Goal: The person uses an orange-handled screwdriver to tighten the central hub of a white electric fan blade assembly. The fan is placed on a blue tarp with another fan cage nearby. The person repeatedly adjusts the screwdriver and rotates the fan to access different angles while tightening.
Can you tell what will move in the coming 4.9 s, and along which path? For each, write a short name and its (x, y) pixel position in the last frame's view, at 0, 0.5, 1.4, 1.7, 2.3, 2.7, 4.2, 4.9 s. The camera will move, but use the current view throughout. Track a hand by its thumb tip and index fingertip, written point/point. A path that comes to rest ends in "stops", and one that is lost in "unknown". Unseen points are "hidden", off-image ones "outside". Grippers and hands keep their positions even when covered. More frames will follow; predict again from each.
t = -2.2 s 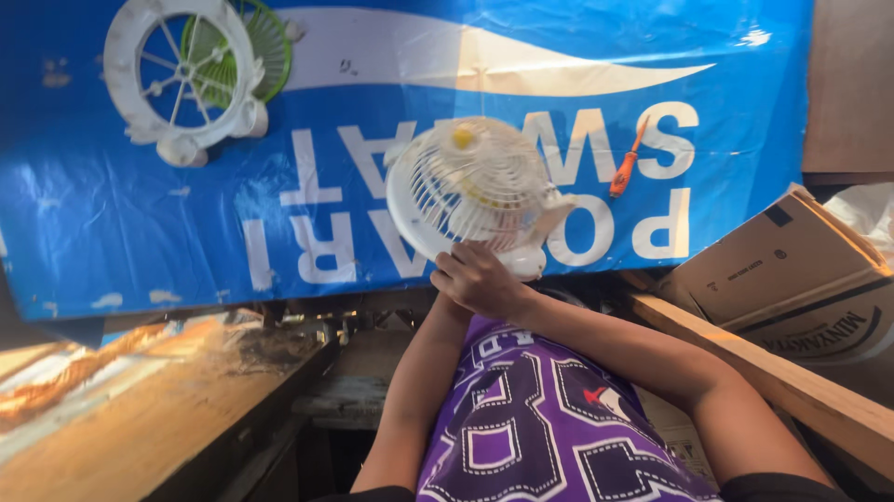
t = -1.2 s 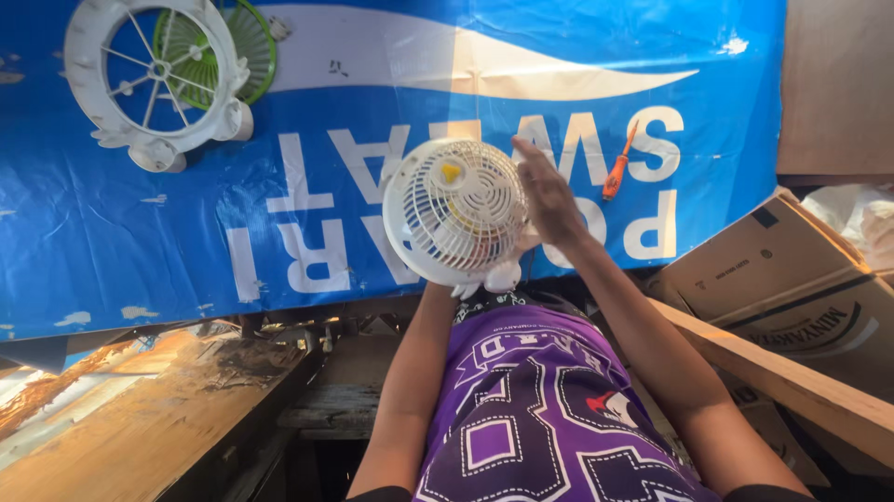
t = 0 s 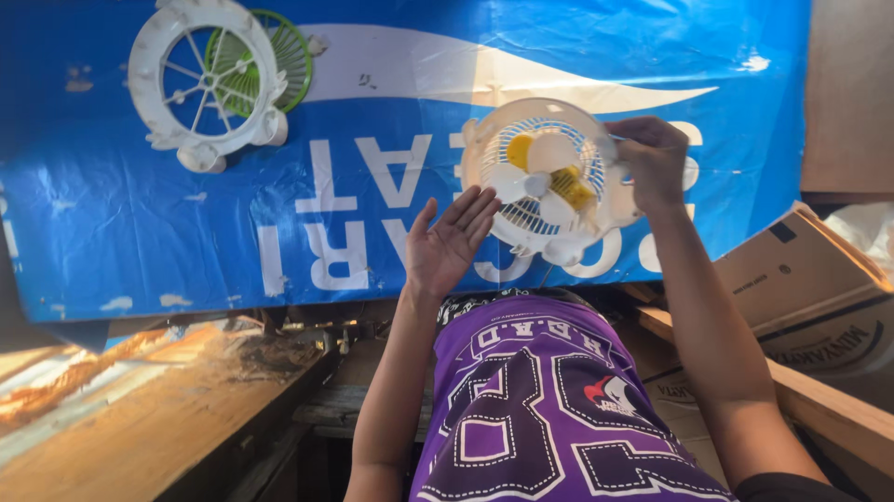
white fan housing with blades and yellow motor: (545, 177) (553, 180) (569, 166) (569, 166) (569, 166) (569, 166) (558, 187) (554, 180)
small dark screw: hidden (528, 240) (593, 173) (600, 169) hidden hidden hidden hidden
left hand: (433, 196)/(480, 183) (471, 187)/(560, 176) (431, 197)/(442, 170) (465, 220)/(470, 198) (455, 214)/(457, 191) (447, 217)/(449, 199) (382, 95)/(378, 87) (463, 140)/(453, 125)
right hand: (620, 143)/(618, 123) (648, 156)/(631, 137) (657, 96)/(538, 82) (685, 54)/(520, 55) (468, 123)/(455, 136) (420, 102)/(407, 103) (640, 208)/(646, 192) (619, 226)/(623, 198)

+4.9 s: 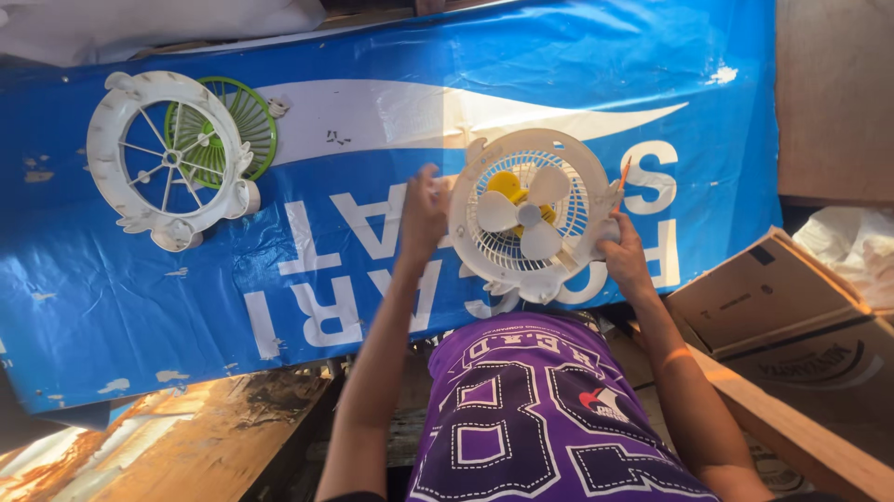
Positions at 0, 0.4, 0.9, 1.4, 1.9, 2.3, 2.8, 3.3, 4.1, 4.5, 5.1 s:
white fan housing with blades and yellow motor: (529, 213) (482, 225) (484, 216) (498, 219) (484, 222) (482, 227) (481, 235) stops
orange-handled screwdriver: (620, 188) (620, 188) (620, 188) (624, 194) (596, 222) (550, 253) (523, 258) (531, 254) hidden hidden hidden
left hand: (439, 182)/(428, 167) (434, 236)/(392, 216) (509, 249)/(486, 197) (511, 269)/(497, 208) (509, 272)/(490, 212) (510, 276)/(491, 215) (514, 276)/(495, 216) (517, 275)/(498, 215) (516, 275)/(498, 216) (525, 274)/(523, 238) (526, 264)/(530, 245)
right hand: (600, 243)/(600, 215) (560, 235)/(553, 205) (555, 226)/(546, 197) (602, 210)/(623, 204) (606, 233)/(606, 221) (548, 257)/(552, 243) (519, 258)/(530, 248) (526, 251)/(537, 249) (520, 259)/(531, 256) (523, 264)/(529, 250) (527, 265)/(532, 257)

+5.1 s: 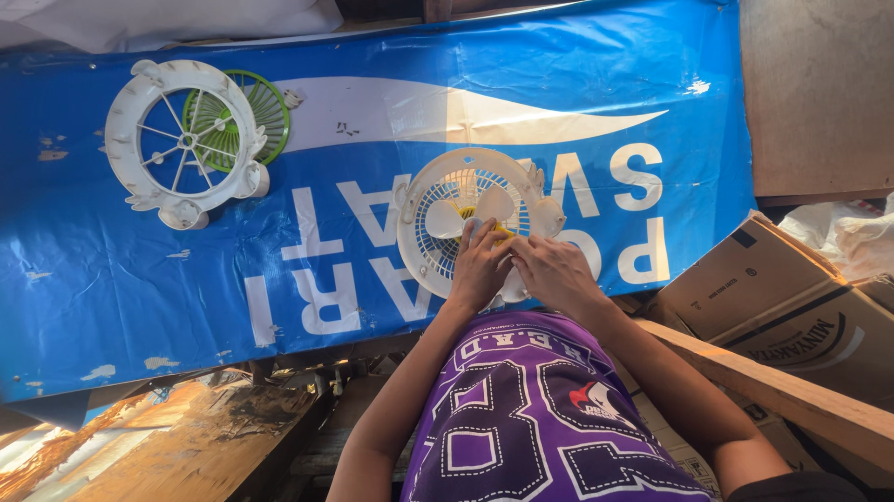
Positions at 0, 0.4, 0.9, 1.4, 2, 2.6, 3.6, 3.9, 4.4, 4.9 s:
left hand: (514, 260)/(518, 240) (512, 263)/(518, 244) (514, 263)/(517, 243) (515, 261)/(519, 240) (515, 259)/(517, 240) (514, 261)/(517, 240) (513, 262)/(513, 241) (513, 262)/(510, 230) (482, 247)/(469, 208) (481, 248)/(468, 208)

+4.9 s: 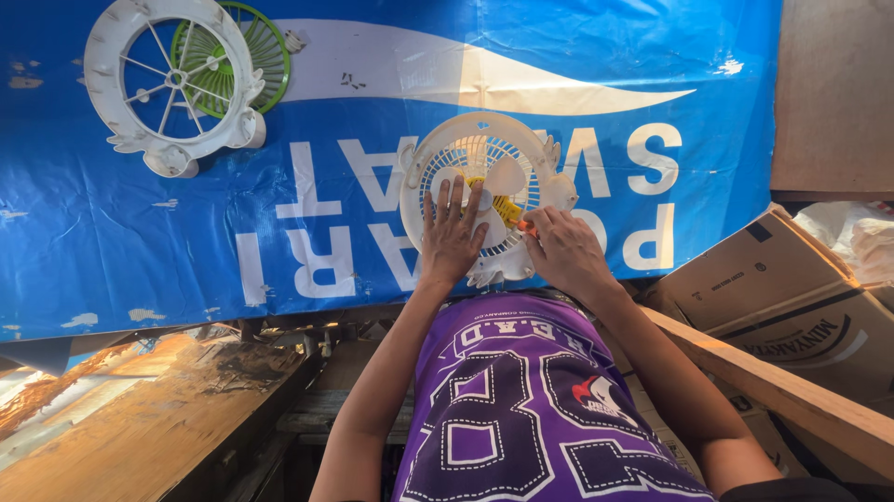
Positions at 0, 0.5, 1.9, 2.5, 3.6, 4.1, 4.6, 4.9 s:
left hand: (486, 225)/(478, 182) (485, 223)/(476, 180) (471, 233)/(482, 190) stops

